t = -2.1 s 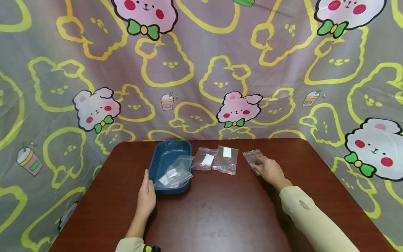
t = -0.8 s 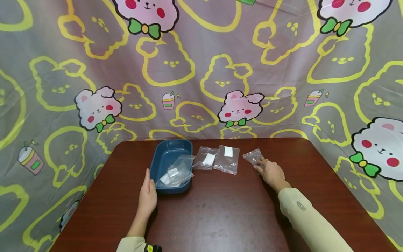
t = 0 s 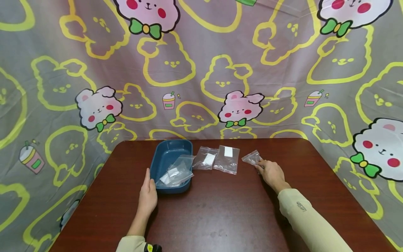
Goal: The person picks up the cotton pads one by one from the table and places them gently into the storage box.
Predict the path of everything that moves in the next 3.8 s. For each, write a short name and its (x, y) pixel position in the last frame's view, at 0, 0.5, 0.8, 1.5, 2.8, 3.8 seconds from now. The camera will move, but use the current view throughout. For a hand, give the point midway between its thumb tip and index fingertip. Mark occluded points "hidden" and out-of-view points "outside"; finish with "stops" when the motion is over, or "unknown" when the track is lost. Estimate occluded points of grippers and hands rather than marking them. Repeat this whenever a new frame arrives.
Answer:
clear bag with cotton pad: (252, 158) (252, 158) (252, 158) (251, 155) (232, 151) (207, 151)
right hand: (256, 165) (256, 165) (256, 164) (254, 161) (238, 158) (212, 158)

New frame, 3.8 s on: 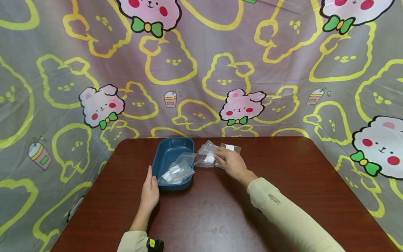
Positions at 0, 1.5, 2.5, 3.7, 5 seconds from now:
clear bag with cotton pad: (208, 149) (170, 154) (164, 161) (175, 170) (179, 167)
right hand: (214, 156) (175, 159) (170, 163) (180, 161) (230, 155)

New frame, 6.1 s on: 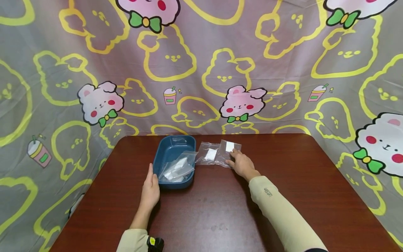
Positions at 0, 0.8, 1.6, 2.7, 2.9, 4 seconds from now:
clear bag with cotton pad: hidden (228, 153) (228, 155) (228, 154) (227, 152) (223, 142)

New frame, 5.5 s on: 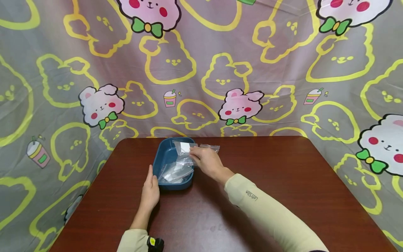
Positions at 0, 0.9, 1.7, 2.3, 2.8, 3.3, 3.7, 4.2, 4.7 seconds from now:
clear bag with cotton pad: (184, 152) (172, 158) (178, 161) stops
right hand: (188, 154) (174, 160) (180, 159) (197, 154) (207, 153) (209, 157) (210, 159) stops

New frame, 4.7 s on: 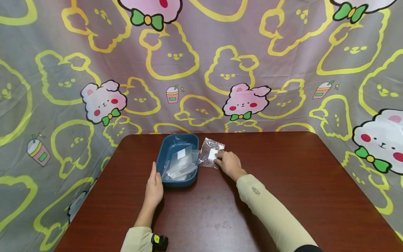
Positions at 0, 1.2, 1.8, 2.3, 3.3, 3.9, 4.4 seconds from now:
clear zip bag with cotton pad: (211, 153) (211, 155) (214, 153) (216, 147) (213, 141) (203, 143) (193, 146)
right hand: (214, 158) (216, 163) (218, 159) (221, 153) (217, 146) (208, 148) (197, 150)

